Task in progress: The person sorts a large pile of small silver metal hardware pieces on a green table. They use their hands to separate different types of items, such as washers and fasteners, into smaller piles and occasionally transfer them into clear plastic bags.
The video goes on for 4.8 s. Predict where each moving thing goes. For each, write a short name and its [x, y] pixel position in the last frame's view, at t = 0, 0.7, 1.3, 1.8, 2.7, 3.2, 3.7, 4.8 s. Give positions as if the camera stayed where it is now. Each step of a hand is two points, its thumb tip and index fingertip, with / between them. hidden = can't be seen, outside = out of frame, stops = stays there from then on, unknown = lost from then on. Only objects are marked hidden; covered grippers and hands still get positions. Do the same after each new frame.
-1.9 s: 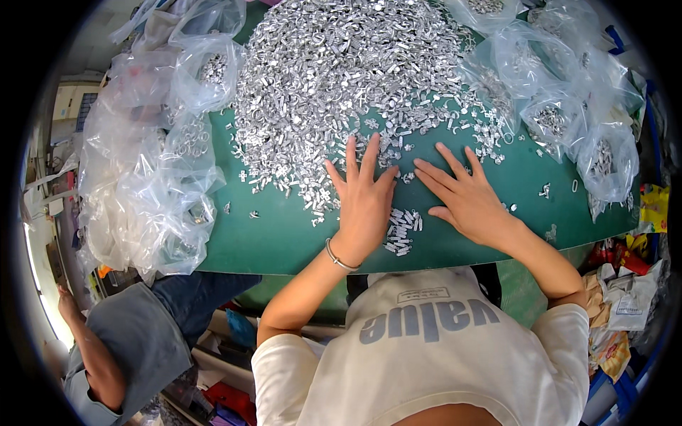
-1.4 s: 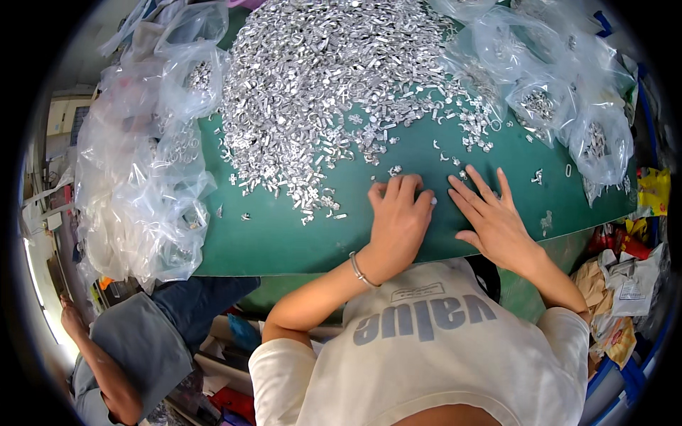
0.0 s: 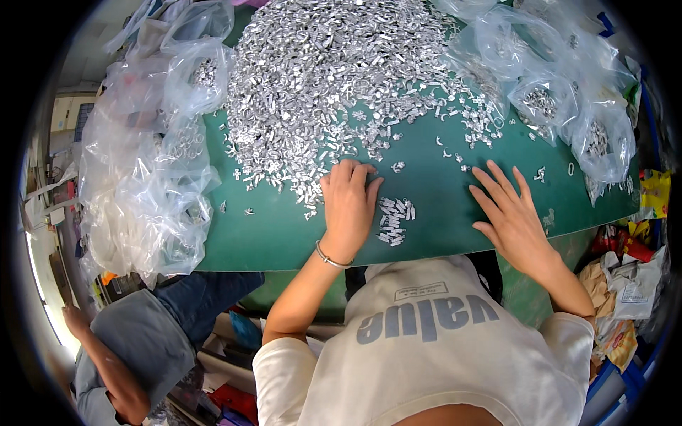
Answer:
left hand: [378, 182]/[372, 170] [364, 130]/[356, 125] [353, 116]/[350, 93] [376, 181]/[384, 155] [379, 167]/[393, 136] [379, 174]/[390, 146] [373, 175]/[378, 151] [371, 177]/[373, 153]
right hand: [480, 226]/[477, 190] [465, 213]/[457, 183] [443, 183]/[430, 151] [435, 192]/[424, 150] [428, 175]/[418, 134] [422, 188]/[408, 147] [434, 199]/[420, 157] [436, 224]/[424, 183]

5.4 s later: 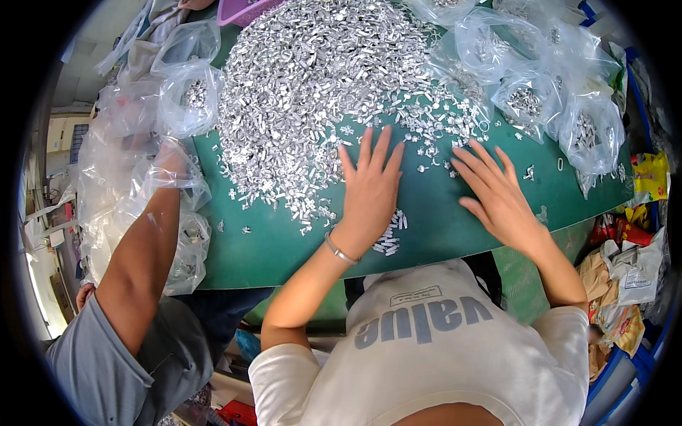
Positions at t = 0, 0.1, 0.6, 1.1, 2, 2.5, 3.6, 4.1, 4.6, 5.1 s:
left hand: [394, 173]/[399, 144] [404, 161]/[407, 131] [405, 165]/[414, 136] [375, 164]/[383, 141] [373, 157]/[378, 151] [349, 45]/[336, 25] [395, 188]/[395, 168] [400, 178]/[398, 155] [309, 201]/[315, 184] [205, 259]/[202, 247]
right hand: [463, 200]/[459, 161] [444, 175]/[439, 137] [442, 191]/[432, 155] [426, 178]/[415, 139] [448, 178]/[442, 145] [449, 172]/[441, 144] [412, 135]/[411, 124] [417, 133]/[419, 125] [394, 186]/[385, 170] [412, 187]/[405, 177]

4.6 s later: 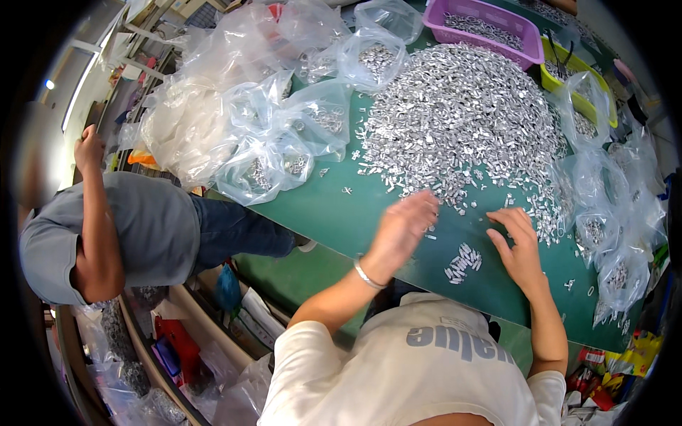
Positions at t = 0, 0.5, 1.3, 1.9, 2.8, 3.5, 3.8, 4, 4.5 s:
left hand: [420, 203]/[429, 194] [286, 186]/[286, 175] [208, 150]/[211, 153] [260, 164]/[265, 160] [257, 146]/[257, 145] [425, 180]/[435, 170] [587, 223]/[601, 214] [552, 211]/[566, 202] [537, 234]/[548, 227]
right hand: [489, 234]/[491, 219] [496, 244]/[496, 233] [499, 243]/[498, 235] [503, 237]/[503, 230] [501, 235]/[501, 230] [492, 256]/[494, 246] [505, 271]/[508, 262] [513, 276]/[515, 268] [586, 265]/[588, 263]

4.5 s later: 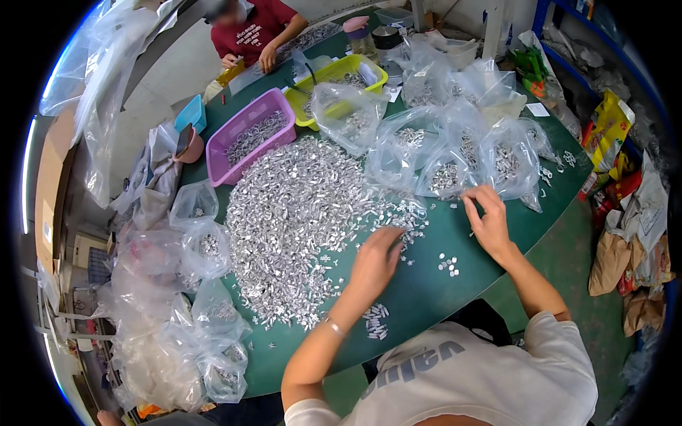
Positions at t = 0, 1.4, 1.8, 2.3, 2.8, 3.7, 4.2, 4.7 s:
left hand: [401, 243]/[402, 229] [445, 187]/[447, 175] [444, 187]/[446, 180] [443, 188]/[443, 179] [435, 185]/[437, 175] [335, 256]/[337, 245] [365, 319]/[361, 305] [384, 325]/[380, 307]
right hand: [466, 203]/[466, 199] [491, 226]/[490, 222] [491, 225]/[490, 222] [491, 226]/[489, 221] [492, 224]/[491, 221] [495, 220]/[492, 218] [392, 284]/[375, 269] [406, 290]/[390, 282]

